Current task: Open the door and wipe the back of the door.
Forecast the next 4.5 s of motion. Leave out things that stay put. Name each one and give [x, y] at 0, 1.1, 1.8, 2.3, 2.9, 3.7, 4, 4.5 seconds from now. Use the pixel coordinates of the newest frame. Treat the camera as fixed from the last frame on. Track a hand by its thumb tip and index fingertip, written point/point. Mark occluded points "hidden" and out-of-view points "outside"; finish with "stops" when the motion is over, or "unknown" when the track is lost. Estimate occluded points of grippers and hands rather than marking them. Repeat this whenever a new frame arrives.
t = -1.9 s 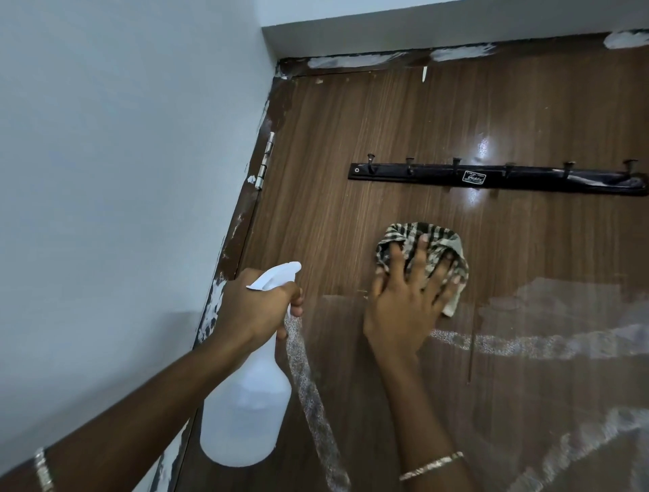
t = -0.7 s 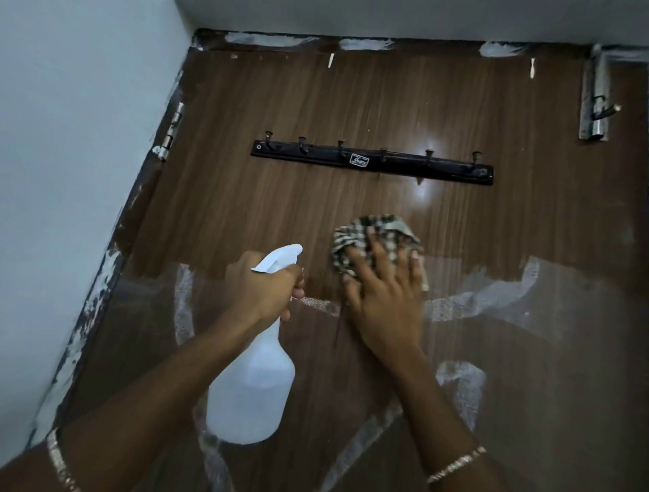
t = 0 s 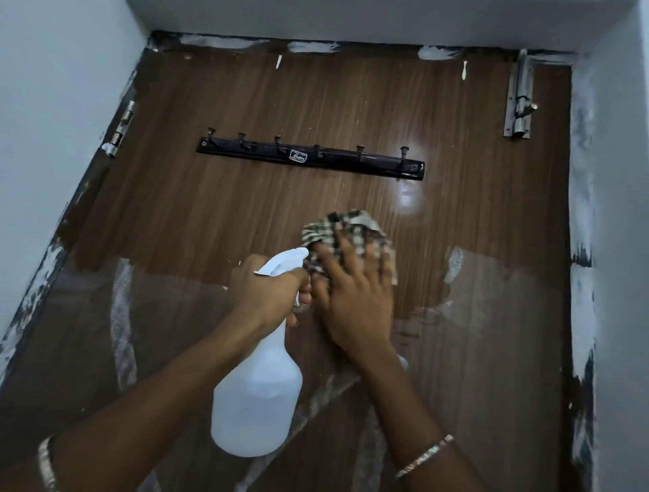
white spray bottle: [263, 365] [361, 400] [378, 419] [374, 444] outside [307, 449] [269, 453] [221, 446]
checkered cloth: [349, 250] [532, 238] [523, 287] [508, 353] [535, 371] [430, 357] [438, 290] [397, 287]
left hand: [300, 275]/[305, 281] [393, 300]/[402, 310] [406, 321]/[421, 322] [406, 343]/[411, 346] [401, 381]/[407, 402] [350, 351]/[356, 345] [319, 348]/[323, 356] [280, 344]/[287, 352]
right hand: [322, 277]/[328, 245] [491, 252]/[501, 220] [479, 306]/[486, 272] [462, 383]/[472, 345] [483, 392]/[501, 359] [394, 387]/[402, 351] [393, 305]/[407, 275] [359, 310]/[370, 277]

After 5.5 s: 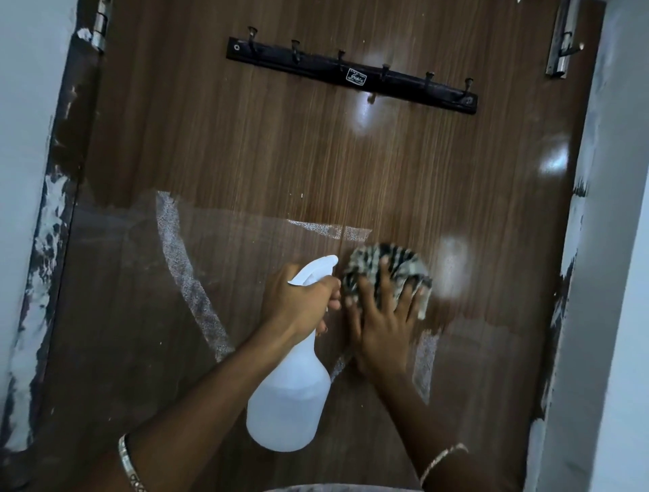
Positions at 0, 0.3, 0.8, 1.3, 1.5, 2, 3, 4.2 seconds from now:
white spray bottle: [294, 365] [283, 365] [245, 371] [223, 371] [207, 370] [177, 366] [105, 356] [31, 344]
checkered cloth: [387, 280] [384, 238] [343, 294] [328, 246] [312, 267] [275, 272] [230, 186] [143, 164]
left hand: [333, 280]/[330, 276] [320, 280]/[324, 284] [286, 281]/[292, 278] [261, 282]/[267, 289] [247, 281]/[250, 277] [212, 275]/[216, 261] [137, 257]/[143, 265] [77, 248]/[78, 251]
right hand: [353, 300]/[364, 273] [352, 260]/[359, 231] [314, 327]/[315, 296] [295, 276]/[302, 244] [287, 298]/[286, 269] [245, 306]/[245, 277] [205, 218]/[202, 190] [120, 201]/[111, 172]

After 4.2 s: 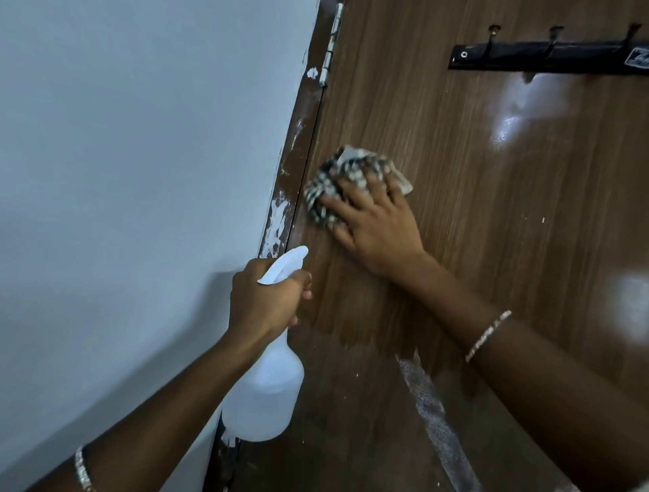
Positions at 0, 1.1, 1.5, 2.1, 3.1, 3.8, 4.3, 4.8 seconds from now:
white spray bottle: [269, 359] [232, 367] [217, 374] [220, 384] [225, 394] [232, 398] [277, 418] [320, 462]
checkered cloth: [355, 187] [305, 287] [372, 289] [396, 311] [494, 359] [385, 325] [369, 323] [606, 415]
left hand: [305, 269]/[302, 271] [266, 283]/[274, 289] [255, 291]/[262, 301] [259, 304]/[265, 312] [265, 308]/[268, 312] [276, 314]/[277, 313] [311, 329]/[317, 315] [353, 355]/[352, 356]
right hand: [332, 223]/[325, 195] [275, 323]/[274, 298] [338, 312]/[347, 284] [357, 328]/[374, 300] [442, 361]/[465, 340] [352, 353]/[361, 323] [330, 343]/[341, 315] [540, 420]/[558, 393]

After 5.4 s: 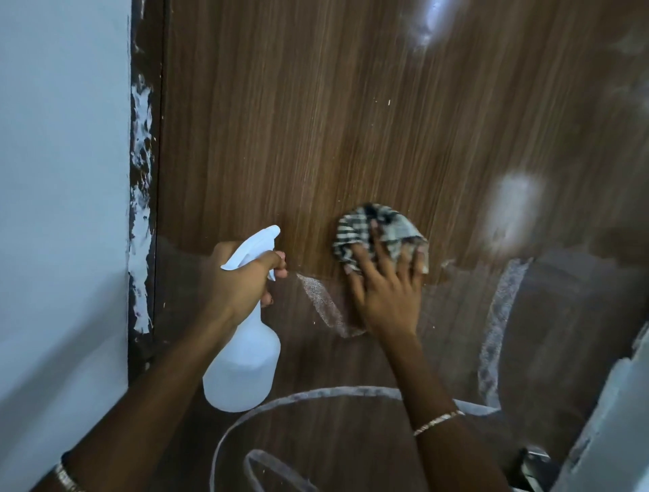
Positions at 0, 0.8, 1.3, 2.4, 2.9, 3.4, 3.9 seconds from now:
white spray bottle: [247, 333] [318, 332] [375, 338] [480, 361] [506, 365] [517, 373] [525, 381]
checkered cloth: [380, 241] [452, 254] [446, 265] [544, 298] [592, 255] outside [603, 311]
left hand: [274, 249]/[270, 251] [355, 257]/[349, 259] [406, 263]/[395, 259] [507, 288]/[499, 285] [532, 291]/[515, 285] [542, 299]/[519, 293] [551, 311]/[537, 310]
right hand: [353, 269]/[360, 241] [420, 279]/[434, 248] [417, 291]/[423, 263] [507, 318]/[515, 291] [548, 279]/[562, 250] [611, 232]/[622, 203] [564, 327]/[571, 299]

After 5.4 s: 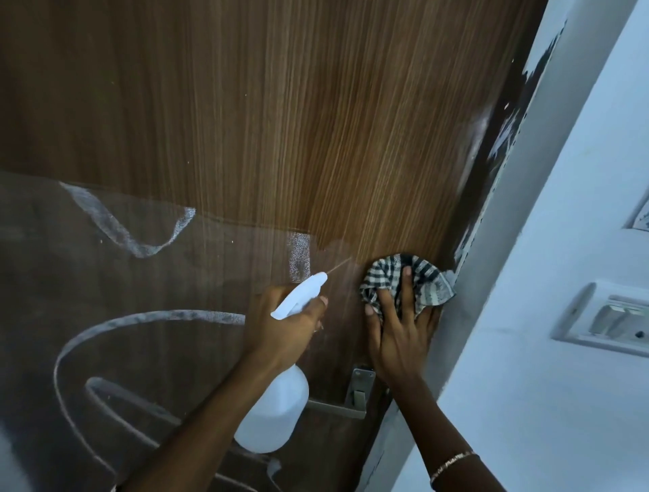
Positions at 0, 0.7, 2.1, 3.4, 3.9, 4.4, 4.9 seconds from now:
white spray bottle: [279, 375] [238, 354] [94, 330] outside outside outside outside
checkered cloth: [406, 285] [417, 266] [285, 236] [83, 187] [102, 211] [89, 218] outside
left hand: [319, 294]/[312, 296] [274, 272]/[259, 271] [131, 248]/[118, 252] [18, 235]/[3, 241] outside outside outside
right hand: [373, 303]/[384, 275] [378, 283]/[389, 265] [253, 261]/[261, 237] [54, 216]/[59, 194] [74, 237]/[77, 219] [77, 244]/[67, 220] outside

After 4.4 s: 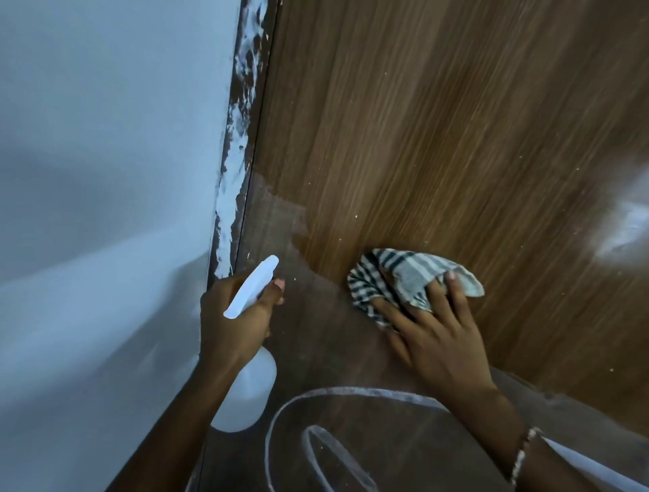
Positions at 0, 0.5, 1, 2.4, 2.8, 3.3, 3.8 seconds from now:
white spray bottle: [246, 357] [210, 352] [186, 361] [179, 401] [184, 397] [209, 403] [251, 427]
checkered cloth: [410, 285] [273, 169] [255, 268] [254, 258] [363, 301] [287, 267] [337, 288]
left hand: [284, 274]/[281, 288] [237, 270]/[232, 276] [215, 271]/[206, 277] [214, 308]/[206, 312] [217, 313]/[200, 308] [245, 311]/[232, 312] [279, 333]/[281, 344]
right hand: [389, 310]/[384, 281] [257, 200]/[249, 173] [247, 307]/[241, 288] [250, 290]/[244, 271] [345, 336]/[341, 308] [285, 307]/[277, 288] [326, 323]/[319, 303]

